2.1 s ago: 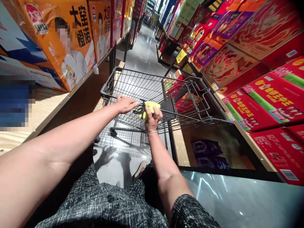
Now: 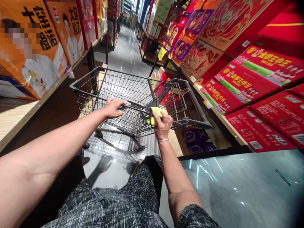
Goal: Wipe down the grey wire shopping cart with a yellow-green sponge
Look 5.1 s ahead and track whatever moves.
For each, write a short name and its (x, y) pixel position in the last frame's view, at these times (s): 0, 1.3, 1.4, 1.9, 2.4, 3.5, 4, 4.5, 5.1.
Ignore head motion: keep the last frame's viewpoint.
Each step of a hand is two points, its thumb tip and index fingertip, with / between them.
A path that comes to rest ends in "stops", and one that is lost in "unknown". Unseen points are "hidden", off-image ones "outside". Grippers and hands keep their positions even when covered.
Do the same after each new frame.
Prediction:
grey wire shopping cart: (133, 106) (133, 104) (133, 105) (131, 103) (128, 104) (126, 102) (118, 101) stops
yellow-green sponge: (155, 115) (147, 130) (135, 133) (163, 128) (159, 117) (164, 130) (126, 104) hidden hidden
left hand: (123, 112)/(126, 107) (135, 110)/(138, 108) (135, 110)/(138, 109) (129, 105)/(130, 108) (142, 122)/(148, 113) (136, 111)/(133, 108) (109, 102)/(119, 111) (92, 97)/(105, 110) (94, 97)/(108, 104)
right hand: (158, 119)/(153, 112) (147, 133)/(144, 129) (136, 136)/(133, 132) (164, 132)/(161, 127) (156, 121)/(153, 116) (173, 136)/(162, 121) (135, 103)/(128, 101) unknown

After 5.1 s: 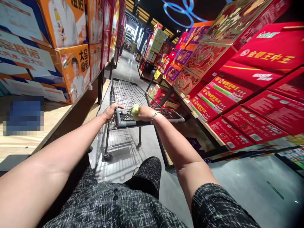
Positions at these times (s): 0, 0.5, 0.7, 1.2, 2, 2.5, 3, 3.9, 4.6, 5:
grey wire shopping cart: (131, 106) (135, 107) (136, 106) (137, 105) (135, 104) (134, 105) (134, 106) (127, 108) (128, 110) (133, 110)
yellow-green sponge: hidden (147, 124) (175, 120) (152, 104) (155, 99) (163, 109) (165, 113) (149, 115) (144, 117) (138, 118)
left hand: (118, 103)/(123, 109) (124, 110)/(121, 113) (123, 109)/(122, 109) (145, 125)/(139, 120) (133, 115)/(126, 112) (129, 110)/(122, 107) (123, 102)/(122, 99) (136, 110)/(129, 105) (119, 108)/(115, 91) (114, 105)/(102, 88)

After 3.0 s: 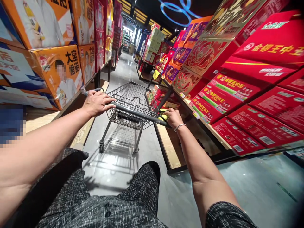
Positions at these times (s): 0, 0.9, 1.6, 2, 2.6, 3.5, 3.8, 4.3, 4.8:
grey wire shopping cart: (129, 109) (120, 112) (123, 114) (128, 114) (134, 115) (134, 118) (131, 113) (131, 112) (129, 116)
yellow-green sponge: (164, 116) (145, 119) (141, 120) (133, 123) (136, 122) (142, 122) (129, 118) (134, 119) (123, 99)
left hand: (115, 106)/(116, 102) (130, 114)/(123, 109) (111, 113)/(107, 94) (105, 110)/(92, 91) (117, 114)/(114, 108) (107, 122)/(112, 113) (120, 123)/(118, 119) (120, 120)/(119, 117) (115, 110)/(116, 114)
right hand: (168, 117)/(163, 115) (153, 122)/(145, 118) (144, 122)/(140, 121) (139, 126)/(134, 123) (142, 122)/(137, 120) (145, 125)/(140, 122) (133, 122)/(128, 115) (134, 122)/(132, 118) (126, 105)/(124, 99)

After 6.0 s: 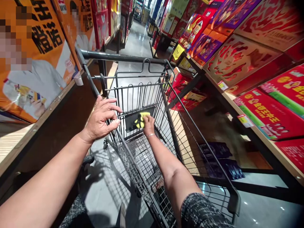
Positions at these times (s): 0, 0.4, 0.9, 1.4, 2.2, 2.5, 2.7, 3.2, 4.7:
grey wire shopping cart: (150, 133) (148, 132) (149, 131) (149, 130) (153, 136) (155, 138) (156, 136) (155, 133) (153, 139)
yellow-green sponge: (143, 120) (158, 98) (156, 118) (159, 117) (123, 128) (130, 147) (133, 157) (171, 112) (133, 156)
left hand: (119, 120)/(114, 124) (120, 119)/(124, 110) (119, 118)/(125, 109) (121, 118)/(126, 111) (121, 116)/(125, 108) (131, 121)/(131, 112) (129, 121)/(132, 114) (126, 109)/(132, 102) (140, 127)/(144, 112)
right hand: (146, 124)/(143, 116) (159, 101)/(162, 96) (160, 114)/(157, 113) (157, 121)/(155, 120) (121, 137)/(122, 124) unknown

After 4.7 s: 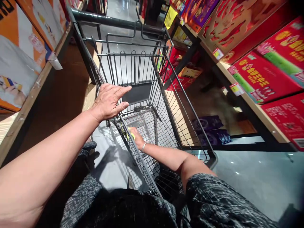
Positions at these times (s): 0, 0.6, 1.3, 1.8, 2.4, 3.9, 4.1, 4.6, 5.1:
grey wire shopping cart: (145, 114) (146, 113) (146, 115) (143, 112) (140, 109) (137, 112) (138, 113) (138, 112) (141, 116)
yellow-green sponge: (131, 135) (168, 122) (156, 132) (131, 130) (133, 142) (123, 145) (128, 134) (137, 158) (177, 148)
left hand: (129, 103)/(133, 88) (127, 103)/(134, 95) (140, 124)/(141, 119) (135, 118)/(137, 111) (125, 106)/(130, 102) (128, 119)/(131, 117) stops
right hand: (129, 137)/(125, 132) (168, 121)/(166, 122) (158, 135)/(155, 131) (128, 130)/(124, 126) (136, 144)/(131, 143) (123, 146)/(119, 138) (129, 140)/(122, 128) (143, 162)/(136, 160) (174, 147)/(174, 149)

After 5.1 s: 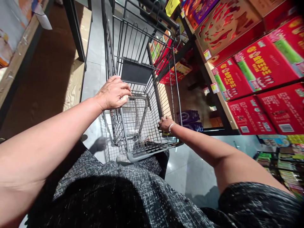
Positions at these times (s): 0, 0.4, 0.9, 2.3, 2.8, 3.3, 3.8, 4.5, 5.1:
grey wire shopping cart: (140, 95) (140, 97) (139, 98) (147, 98) (152, 99) (165, 110) (162, 112) (170, 114) (161, 100)
yellow-green sponge: (164, 130) (161, 141) (157, 146) (171, 130) (195, 109) (141, 104) (141, 106) (73, 98) (135, 113)
left hand: (128, 97)/(131, 96) (131, 99)/(130, 100) (133, 101)/(133, 102) (160, 121)/(160, 108) (104, 72)/(103, 43) (111, 107)/(108, 98) (111, 115)/(110, 103) unknown
right hand: (162, 129)/(162, 131) (158, 146)/(155, 147) (164, 148)/(155, 148) (176, 137)/(171, 130) (192, 113)/(193, 108) (145, 109)/(157, 90) (139, 114)/(139, 104) (83, 124)/(57, 127) (131, 120)/(125, 120)

